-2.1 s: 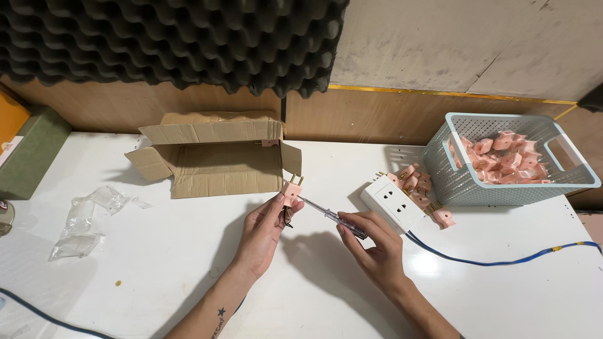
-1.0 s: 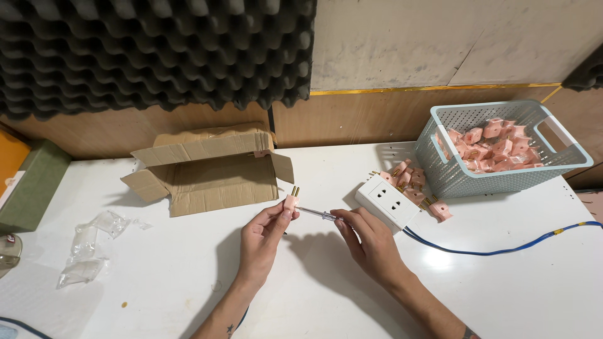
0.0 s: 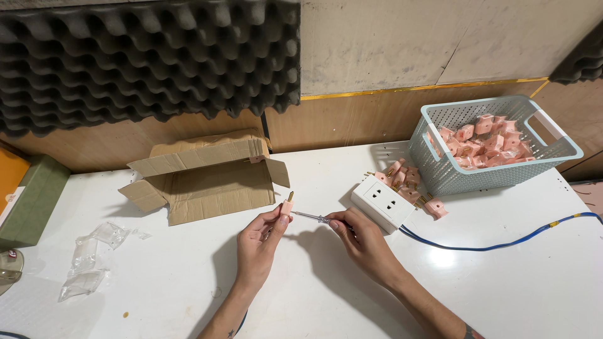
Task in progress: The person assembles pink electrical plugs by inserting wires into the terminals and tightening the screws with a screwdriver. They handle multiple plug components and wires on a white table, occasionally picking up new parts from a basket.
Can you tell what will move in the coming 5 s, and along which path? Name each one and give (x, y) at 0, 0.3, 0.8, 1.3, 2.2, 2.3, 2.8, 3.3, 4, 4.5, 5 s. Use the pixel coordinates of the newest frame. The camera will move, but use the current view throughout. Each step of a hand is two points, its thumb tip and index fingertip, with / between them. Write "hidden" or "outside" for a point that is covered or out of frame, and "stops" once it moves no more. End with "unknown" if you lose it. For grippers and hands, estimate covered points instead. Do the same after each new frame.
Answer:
clear-handled screwdriver: (323, 219) (324, 221) (324, 223) (328, 226) (328, 228) (328, 227) (324, 227) (324, 227) (324, 226) (347, 217) (342, 222)
pink plug body with brass pins: (285, 207) (287, 208) (291, 211) (292, 212) (292, 210) (293, 210) (293, 211) (295, 211) (293, 210) (301, 217) (316, 235)
pink plug cover: (287, 209) (288, 210) (293, 212) (294, 213) (294, 212) (295, 212) (295, 213) (297, 213) (294, 212) (303, 218) (315, 232)
black two-wire cable: hidden hidden (271, 235) (272, 234) (271, 235) (272, 235) (271, 236) (273, 235) (271, 235) (277, 239) (295, 248)
left hand: (285, 219)/(287, 211) (285, 218)/(287, 212) (290, 222)/(291, 214) (291, 223)/(291, 214) (292, 221)/(290, 209) (292, 222)/(291, 210) (292, 222)/(291, 210) (293, 223)/(292, 213) (292, 221)/(292, 211) (298, 226)/(298, 215) (313, 242)/(313, 236)
right hand: (334, 223)/(326, 222) (333, 228)/(331, 220) (331, 227)/(327, 224) (327, 234)/(326, 226) (328, 232)/(325, 208) (326, 231)/(324, 210) (327, 229)/(319, 223) (328, 230)/(325, 234) (331, 226)/(318, 223) (334, 220)/(331, 207) (334, 227)/(328, 212)

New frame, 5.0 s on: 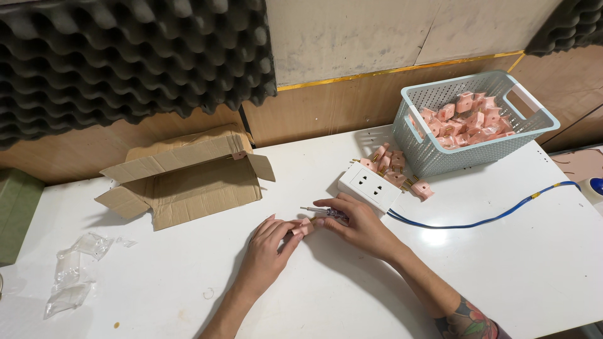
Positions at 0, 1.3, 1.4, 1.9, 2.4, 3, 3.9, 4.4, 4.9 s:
clear-handled screwdriver: (329, 213) (325, 217) (325, 223) (328, 228) (337, 220) (338, 224) (350, 174) (367, 186) (333, 208)
pink plug body with brass pins: (303, 228) (302, 225) (302, 227) (304, 227) (310, 223) (312, 232) (311, 244) (310, 243) (307, 236)
pink plug cover: (302, 225) (298, 224) (298, 225) (294, 227) (251, 208) (256, 221) stops
small pink plug retaining clip: hidden hidden hidden hidden (313, 221) (314, 229) (314, 242) (314, 241) (311, 235)
black two-wire cable: (284, 243) (279, 241) (279, 243) (276, 244) (269, 239) (287, 246) (296, 251) (290, 252) (298, 245)
left hand: (301, 235)/(301, 229) (302, 237)/(297, 213) (299, 237)/(298, 217) (294, 233)/(295, 220) (257, 213)/(250, 202) (315, 265)/(305, 220) (314, 257)/(303, 242) (312, 255)/(295, 230) (300, 244)/(296, 245)
right hand: (321, 219)/(315, 204) (308, 230)/(303, 218) (310, 234)/(302, 213) (311, 236)/(302, 216) (315, 234)/(312, 211) (319, 242)/(312, 222) (357, 190)/(346, 184) (365, 192)/(352, 180) (341, 211)/(346, 188)

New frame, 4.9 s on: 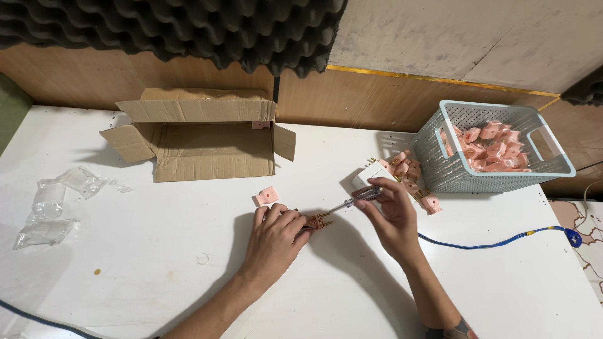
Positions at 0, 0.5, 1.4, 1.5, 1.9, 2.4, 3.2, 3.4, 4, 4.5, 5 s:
clear-handled screwdriver: (352, 201) (344, 206) (347, 204) (347, 204) (348, 203) (347, 203) (337, 209) (332, 212) (337, 206) stops
left hand: (307, 229)/(302, 228) (306, 229)/(302, 227) (305, 229)/(303, 226) (305, 229)/(303, 226) (308, 229)/(303, 226) (306, 229)/(304, 226) (313, 228)/(313, 222) (315, 229)/(314, 223) (311, 228)/(311, 223) stops
right hand: (359, 205)/(371, 184) (346, 213)/(351, 194) (344, 210)/(357, 193) (344, 210)/(356, 193) (345, 205)/(360, 190) (344, 209)/(358, 189) (337, 208)/(340, 201) (330, 216)/(333, 207) (343, 204)/(340, 194) (359, 201)/(347, 185) (349, 205)/(347, 187)

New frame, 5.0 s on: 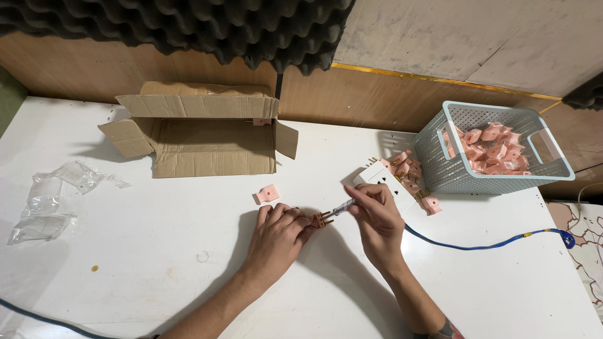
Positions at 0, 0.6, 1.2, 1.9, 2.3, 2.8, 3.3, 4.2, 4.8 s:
clear-handled screwdriver: (342, 207) (343, 207) (378, 197) (352, 203) (355, 205) (385, 200) (452, 187) (352, 217) (350, 217)
small pink plug retaining clip: (321, 219) (322, 220) (321, 221) (321, 221) (324, 223) (341, 210) stops
left hand: (310, 228)/(309, 223) (310, 229)/(308, 224) (309, 230)/(310, 220) (312, 229)/(309, 210) (322, 244)/(310, 205) (310, 235)/(304, 220) stops
right hand: (351, 206)/(350, 188) (358, 206)/(354, 184) (348, 218)/(344, 201) (325, 225)/(322, 210) (328, 228)/(323, 216) (341, 219)/(343, 207) (462, 185)/(458, 169) (360, 219)/(355, 206) (355, 221)/(356, 205)

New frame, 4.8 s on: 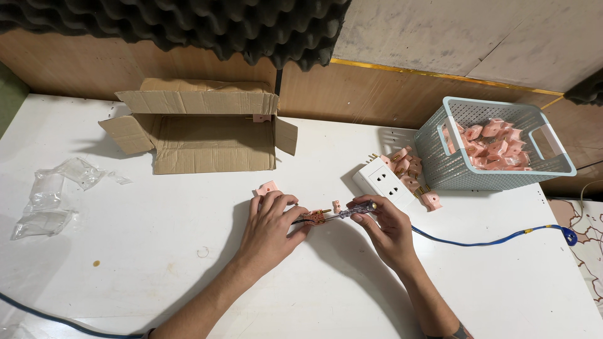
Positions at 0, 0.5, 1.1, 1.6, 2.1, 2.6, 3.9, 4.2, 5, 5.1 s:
clear-handled screwdriver: (350, 212) (344, 213) (340, 212) (340, 212) (342, 209) (342, 210) (343, 206) (342, 206) (336, 202) (338, 201)
right hand: (355, 216)/(356, 200) (340, 216)/(347, 196) (346, 212)/(342, 195) (347, 212)/(344, 191) (356, 209)/(348, 186) (353, 211)/(349, 185) (351, 205)/(356, 194) (351, 206)/(354, 193) (346, 200)/(344, 182) (353, 199)/(348, 174)

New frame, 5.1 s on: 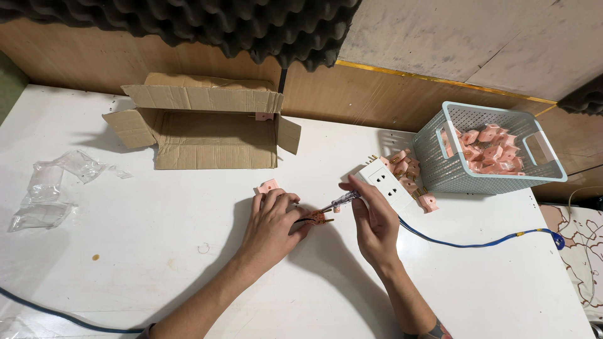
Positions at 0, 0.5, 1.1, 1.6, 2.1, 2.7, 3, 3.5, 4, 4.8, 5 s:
clear-handled screwdriver: (340, 201) (340, 201) (356, 194) (342, 202) (343, 200) (352, 200) (376, 195) (367, 204) (358, 204) (357, 211) (353, 223)
black two-wire cable: (300, 221) (299, 221) (298, 220) (298, 220) (293, 218) (291, 224) (312, 244) stops
left hand: (308, 226)/(305, 215) (308, 225)/(305, 216) (309, 226)/(306, 215) (307, 225)/(307, 212) (301, 218)/(300, 214) (296, 235)/(293, 223) (317, 227)/(305, 205) (322, 230)/(307, 216) (317, 230)/(307, 217) stops
right hand: (355, 199)/(350, 175) (354, 199)/(349, 176) (371, 198)/(365, 173) (318, 229)/(322, 208) (320, 227)/(322, 209) (325, 230)/(327, 198) (370, 199)/(369, 174) (370, 205)/(372, 188) (364, 204)/(365, 188) (341, 214)/(340, 199) (333, 225)/(330, 211)

